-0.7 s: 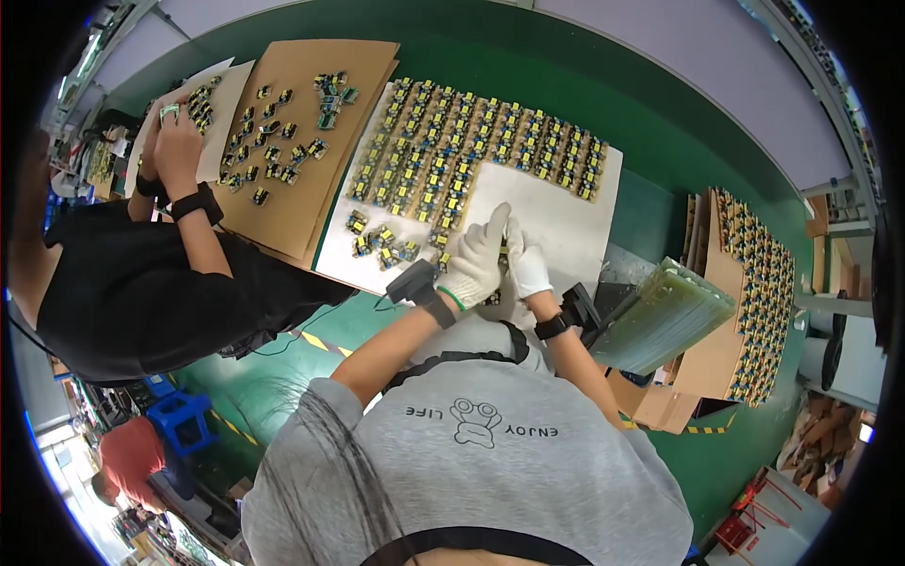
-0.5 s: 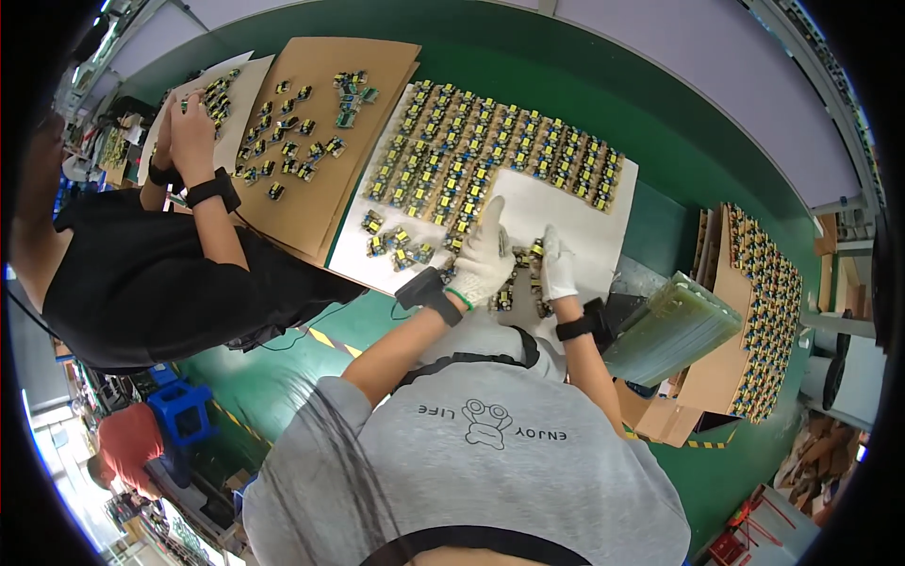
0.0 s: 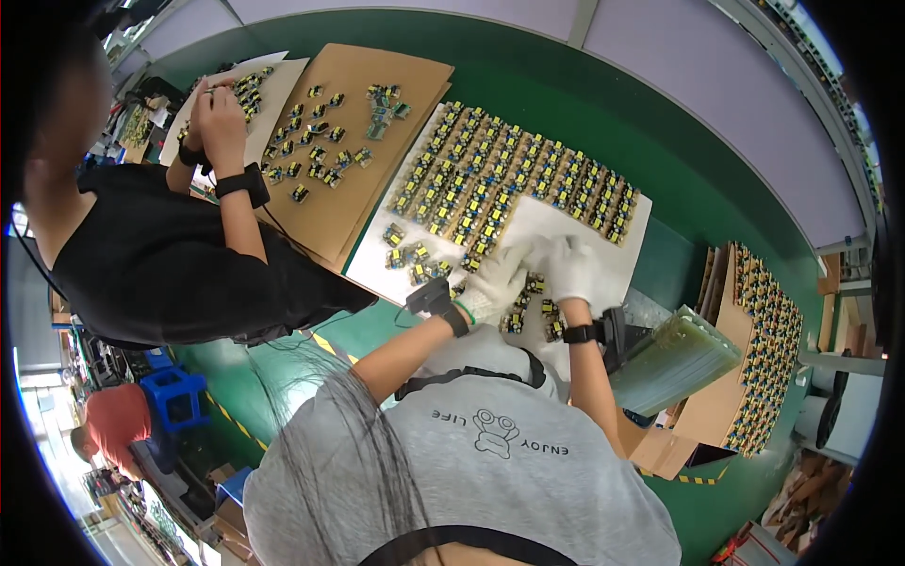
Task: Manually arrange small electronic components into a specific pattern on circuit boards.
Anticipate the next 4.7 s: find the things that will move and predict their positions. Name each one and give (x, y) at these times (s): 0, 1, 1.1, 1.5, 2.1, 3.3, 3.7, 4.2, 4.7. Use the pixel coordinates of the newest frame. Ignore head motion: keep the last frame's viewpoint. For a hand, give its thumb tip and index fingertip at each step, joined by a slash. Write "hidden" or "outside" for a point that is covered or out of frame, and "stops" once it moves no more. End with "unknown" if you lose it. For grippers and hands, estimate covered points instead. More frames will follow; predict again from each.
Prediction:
circuit board strip with yellow components: hidden (650, 386) (655, 397) (661, 384) (638, 372) (670, 390) (622, 418) (629, 396) (649, 391)
left hand: (522, 273)/(525, 245) (499, 265)/(488, 239) (502, 269)/(493, 243) (511, 272)/(508, 248) (558, 298)/(563, 269) (579, 323)/(597, 279) (572, 317)/(588, 278) (567, 317)/(581, 280) (565, 318)/(576, 283)
right hand: (557, 239)/(564, 237) (636, 378)/(654, 381) (642, 394)/(654, 400) (651, 387)/(657, 395) (640, 385)/(641, 384) (675, 388)/(692, 375) (612, 418)/(619, 414) (625, 399)/(639, 392) (642, 391)/(649, 395)

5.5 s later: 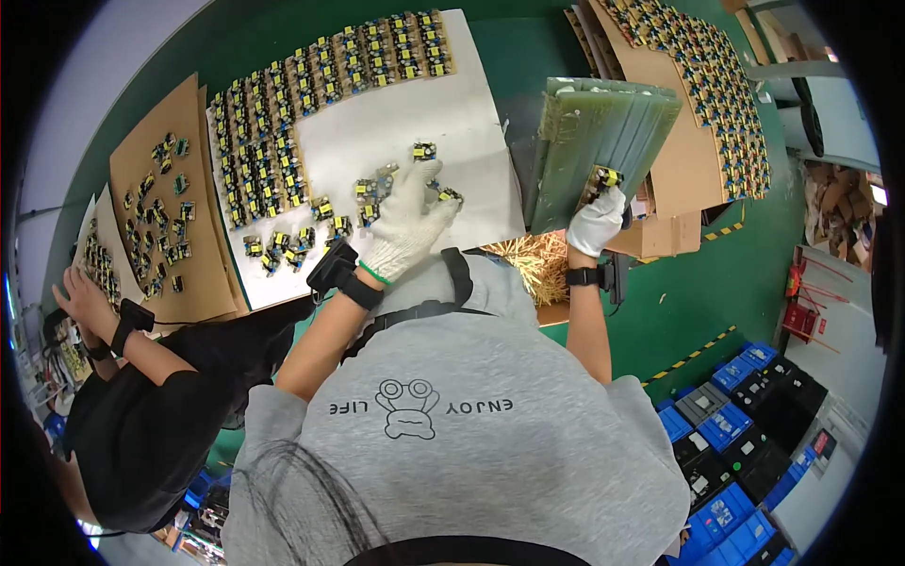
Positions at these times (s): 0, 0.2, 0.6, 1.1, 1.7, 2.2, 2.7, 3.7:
circuit board strip with yellow components: (604, 183) (587, 192) (452, 160) (440, 163) (440, 191) (444, 180) (435, 179) hidden
left hand: (450, 205)/(435, 169) (473, 206)/(462, 164) (419, 195)/(410, 161) (423, 193)/(399, 163) (435, 195)/(423, 164) (453, 204)/(424, 149) (426, 196)/(417, 165) (363, 153)/(347, 134)
right hand: (608, 191)/(606, 186) (602, 196)/(608, 183) (502, 106)/(487, 108) (477, 137)/(474, 152) (439, 143)/(443, 155) (445, 130)/(451, 133) (448, 135)/(434, 147) (437, 164)/(465, 151)

